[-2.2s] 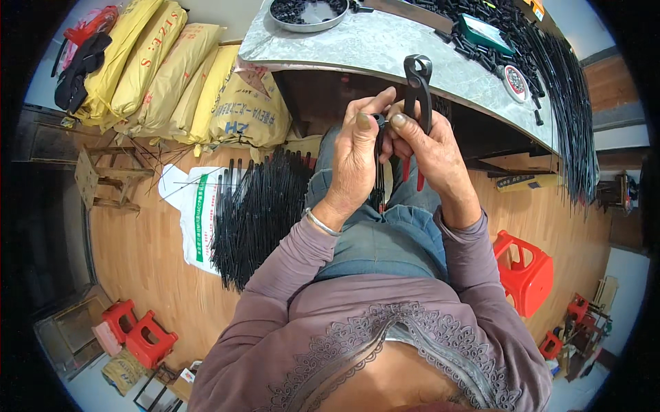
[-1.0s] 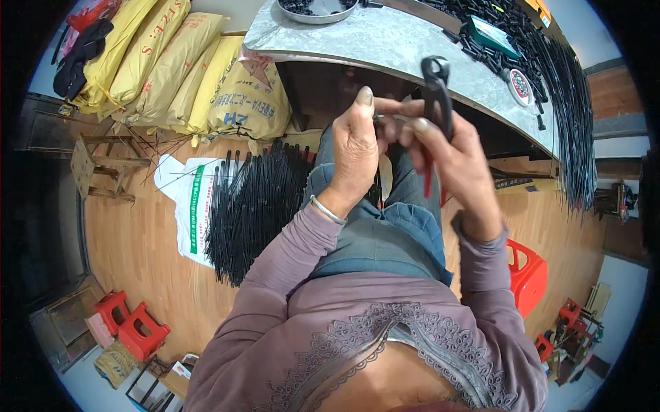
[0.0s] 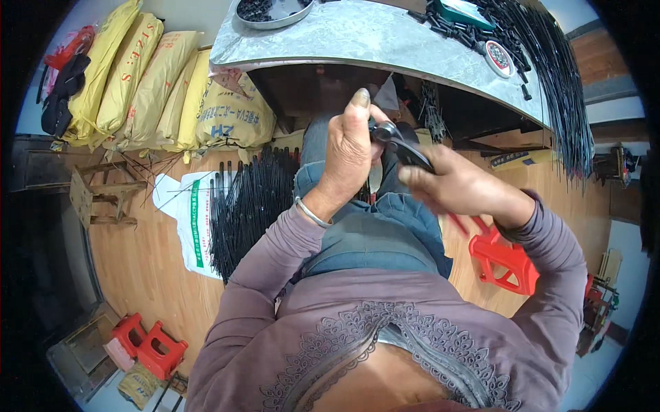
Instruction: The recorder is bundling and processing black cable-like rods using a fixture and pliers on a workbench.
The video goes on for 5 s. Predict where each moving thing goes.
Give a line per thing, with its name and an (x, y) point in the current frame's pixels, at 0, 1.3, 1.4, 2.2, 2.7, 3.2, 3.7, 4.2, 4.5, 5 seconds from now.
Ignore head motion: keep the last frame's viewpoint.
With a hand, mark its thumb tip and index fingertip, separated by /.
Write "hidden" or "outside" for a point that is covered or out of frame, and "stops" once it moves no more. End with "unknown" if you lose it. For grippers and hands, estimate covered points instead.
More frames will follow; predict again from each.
red-handled pliers: (422, 167) (425, 42) (426, 34) (439, 54) stops
bound bundle of black rods: (369, 175) (167, 151) (156, 150) hidden hidden hidden hidden hidden hidden hidden
loose bunch of thin black rods: hidden hidden hidden hidden hidden (552, 78) (562, 63) (576, 54) (565, 6) outside
right hand: (399, 174)/(407, 183) (412, 50)/(427, 38) (417, 45)/(432, 33) (523, 50)/(529, 51) (540, 76)/(542, 78) (544, 69)/(550, 75) (561, 62)/(561, 64) (568, 45)/(571, 51) outside (451, 10)/(449, 20)

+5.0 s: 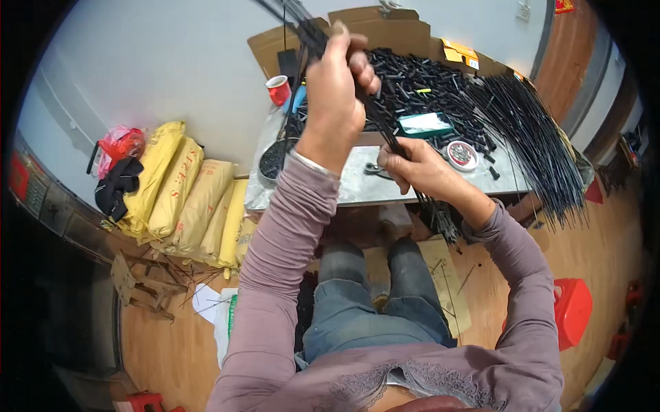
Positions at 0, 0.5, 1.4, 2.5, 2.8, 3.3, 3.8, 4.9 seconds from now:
loose bunch of thin black rods: (361, 93) (339, 80) (359, 116) (345, 169) (367, 183) (366, 168) (375, 168) (363, 162)
left hand: (342, 27)/(365, 43) (347, 52)/(355, 68) (346, 69)/(358, 67) (362, 179)/(375, 177) (376, 186)/(383, 186) (379, 206)/(369, 162) (353, 162)/(356, 121) (369, 130)/(379, 130)
right hand: (381, 155)/(385, 162) (344, 145)/(346, 153) (386, 154)/(380, 161) (362, 138)/(350, 120) (377, 122)/(360, 101) (356, 152)/(343, 155) (361, 163)/(349, 166) (424, 99)/(425, 99)

